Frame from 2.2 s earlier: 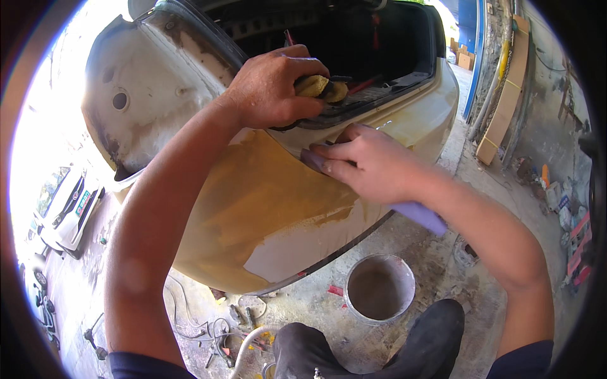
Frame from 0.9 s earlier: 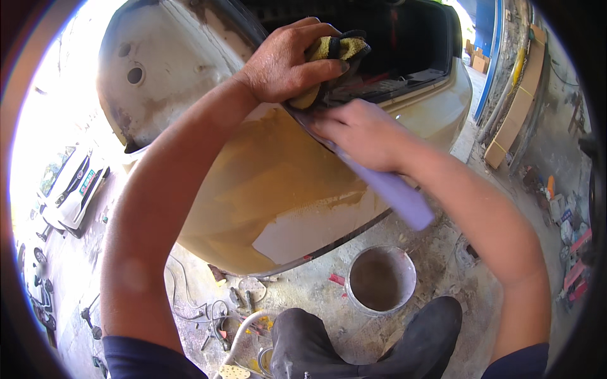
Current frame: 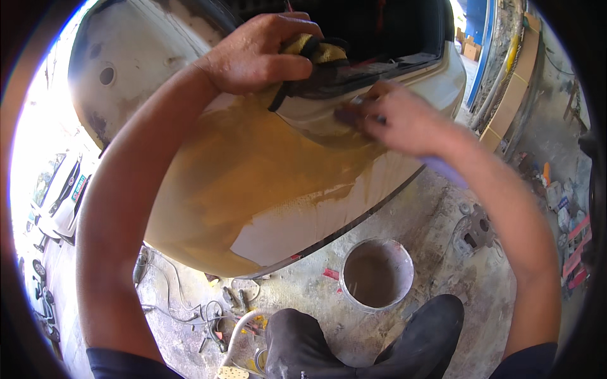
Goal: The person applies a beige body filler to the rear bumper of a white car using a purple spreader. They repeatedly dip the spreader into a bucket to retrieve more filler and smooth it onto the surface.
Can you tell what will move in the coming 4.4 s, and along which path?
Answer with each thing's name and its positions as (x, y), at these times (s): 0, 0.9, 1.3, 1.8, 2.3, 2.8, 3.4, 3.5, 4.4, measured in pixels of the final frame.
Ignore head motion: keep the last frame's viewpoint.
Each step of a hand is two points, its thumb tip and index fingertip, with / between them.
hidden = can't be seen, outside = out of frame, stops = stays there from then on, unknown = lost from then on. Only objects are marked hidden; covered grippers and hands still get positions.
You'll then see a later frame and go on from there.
long purple sanding block: (408, 148) (407, 157) (383, 175) (345, 181) (368, 182) (385, 175) (389, 177) (368, 183) (367, 183)
yellow and black cloth: (308, 55) (317, 82) (270, 106) (278, 121) (271, 127) (271, 127) (268, 122) stops
left hand: (305, 73)/(318, 43) (273, 104)/(297, 64) (247, 137)/(264, 81) (249, 154)/(272, 99) (246, 152)/(268, 103) (246, 152)/(264, 106) (244, 143)/(263, 105) stops
right hand: (355, 122)/(342, 112) (365, 157)/(355, 139) (329, 178)/(319, 153) (304, 179)/(294, 157) (321, 168)/(310, 145) (322, 169)/(310, 147) (321, 175)/(307, 150) (318, 172)/(307, 149) (311, 171)/(305, 150)

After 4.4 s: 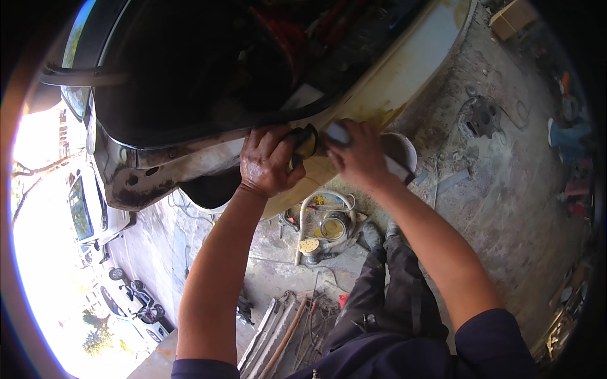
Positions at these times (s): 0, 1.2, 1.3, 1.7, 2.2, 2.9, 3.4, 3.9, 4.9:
long purple sanding block: (368, 153) (354, 154) (367, 153) (379, 153) (369, 162) (394, 142) (358, 165) (372, 164) (358, 158)
yellow and black cloth: (303, 144) (298, 144) (297, 143) (301, 141) (304, 142) (319, 126) (314, 133) (309, 140) (316, 139)
left hand: (296, 161)/(294, 136) (292, 158)/(291, 134) (293, 158)/(291, 134) (296, 159)/(292, 135) (296, 158)/(292, 136) (307, 144)/(308, 132) (322, 144)/(321, 138) (301, 154)/(307, 140) (305, 153)/(309, 139)
right hand: (334, 150)/(326, 136) (320, 154)/(313, 143) (330, 150)/(324, 137) (345, 145)/(338, 130) (347, 155)/(337, 139) (375, 132)/(367, 116) (345, 155)/(336, 141) (350, 156)/(341, 141) (329, 153)/(323, 139)

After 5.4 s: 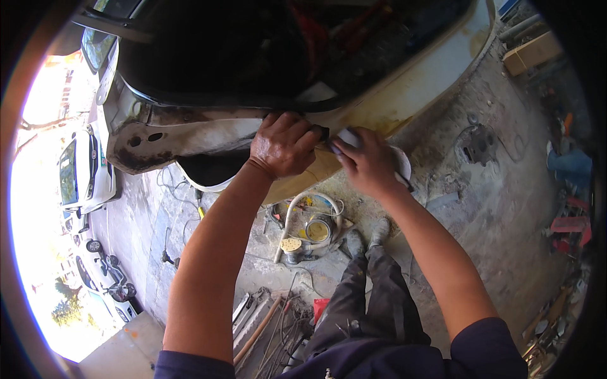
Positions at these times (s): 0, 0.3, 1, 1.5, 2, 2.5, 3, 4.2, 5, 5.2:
long purple sanding block: (370, 159) (353, 159) (353, 158) (387, 155) (377, 156) (377, 161) (375, 163) (338, 168) (411, 122) (331, 172)
yellow and black cloth: (322, 134) (320, 132) (319, 133) (314, 137) (312, 138) (320, 135) (318, 134) (359, 110) (363, 93) (353, 95)
left hand: (310, 147)/(316, 134) (309, 148)/(315, 132) (308, 151)/(315, 133) (302, 150)/(311, 133) (310, 147)/(310, 136) (313, 145)/(314, 135) (312, 143)/(312, 133) (360, 113)/(350, 103) (363, 100)/(356, 85) (353, 100)/(349, 85)
right hand: (336, 154)/(332, 139) (327, 152)/(323, 138) (330, 153)/(330, 140) (349, 146)/(346, 131) (350, 144)/(347, 127) (359, 149)/(353, 132) (358, 148)/(355, 130) (335, 151)/(354, 134) (425, 106)/(442, 101) (333, 156)/(357, 141)

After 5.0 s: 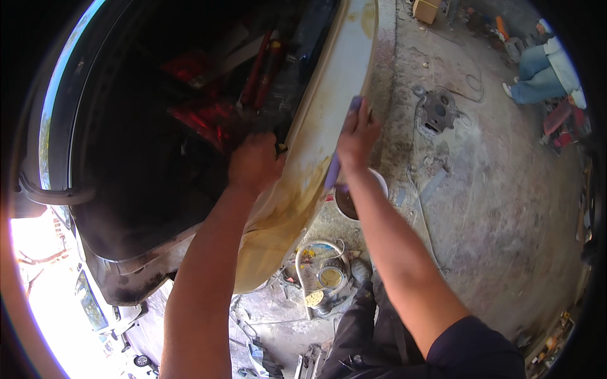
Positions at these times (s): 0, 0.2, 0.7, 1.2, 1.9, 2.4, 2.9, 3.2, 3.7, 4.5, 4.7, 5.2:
long purple sanding block: (342, 144) (290, 240) (292, 232) (319, 183) (290, 249) (290, 242) (302, 217) (298, 219) (306, 201) (321, 171) (303, 198) (329, 175)
yellow and black cloth: (281, 149) (274, 157) (273, 157) (270, 155) (268, 147) (270, 161) (273, 158) (274, 159) (277, 159) stops
left hand: (284, 156)/(272, 145) (275, 162)/(265, 150) (273, 162)/(264, 155) (271, 160)/(262, 150) (273, 154)/(259, 145) (274, 163)/(267, 159) (275, 161)/(271, 155) (279, 164)/(269, 161) (281, 163)/(273, 159) stops
right hand: (347, 120)/(359, 103) (286, 223)/(297, 199) (292, 211)/(301, 187) (328, 155)/(342, 137) (294, 231)/(310, 213) (295, 220)/(309, 203) (307, 189)/(318, 175) (307, 193)/(319, 180) (318, 173)/(329, 160) (342, 141)/(344, 133) (316, 168)/(328, 157) (345, 148)/(340, 147)

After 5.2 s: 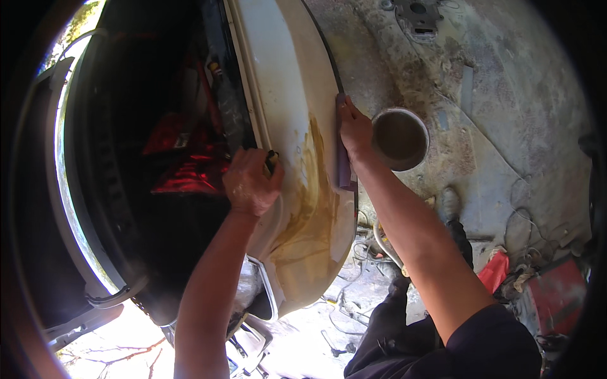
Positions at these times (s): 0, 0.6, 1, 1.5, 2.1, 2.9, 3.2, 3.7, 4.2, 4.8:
long purple sanding block: (343, 142) (341, 140) (343, 125) (334, 205) (337, 183) (342, 200) (340, 198) (325, 170) (325, 165) (343, 147)
left hand: (277, 163)/(268, 164) (272, 164)/(266, 163) (272, 162)/(266, 160) (273, 163)/(264, 165) (276, 161)/(267, 160) (272, 159)/(263, 159) (274, 158)/(265, 156) (274, 156)/(265, 151) (275, 158)/(264, 158) (272, 159)/(263, 157)
right hand: (339, 106)/(339, 107) (342, 102)/(335, 103) (340, 85)/(336, 83) (333, 175)/(339, 153) (338, 154)/(342, 135) (345, 169)/(346, 157) (340, 169)/(344, 151) (321, 135)/(323, 114) (320, 139)/(321, 115) (336, 115)/(339, 97)

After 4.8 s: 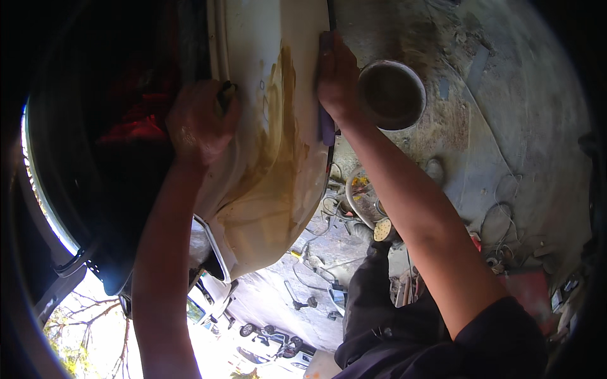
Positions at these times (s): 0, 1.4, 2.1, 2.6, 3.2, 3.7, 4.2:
long purple sanding block: (325, 90) (307, 188) (325, 142) (295, 198) (322, 141) (316, 176) (327, 118)
yellow and black cloth: (226, 95) (190, 206) (178, 200) (167, 194) (176, 199) (173, 205) (178, 202)
left hand: (232, 95)/(221, 92) (205, 208)/(179, 194) (185, 215)/(148, 192) (178, 208)/(146, 181) (187, 207)/(164, 189) (187, 213)/(164, 193) (190, 211)/(167, 190)
right hand: (323, 52)/(331, 32) (301, 194)/(293, 192) (290, 133)/(267, 126) (274, 192)/(253, 196) (287, 130)/(265, 118) (293, 165)/(270, 168) (295, 108)/(271, 91)

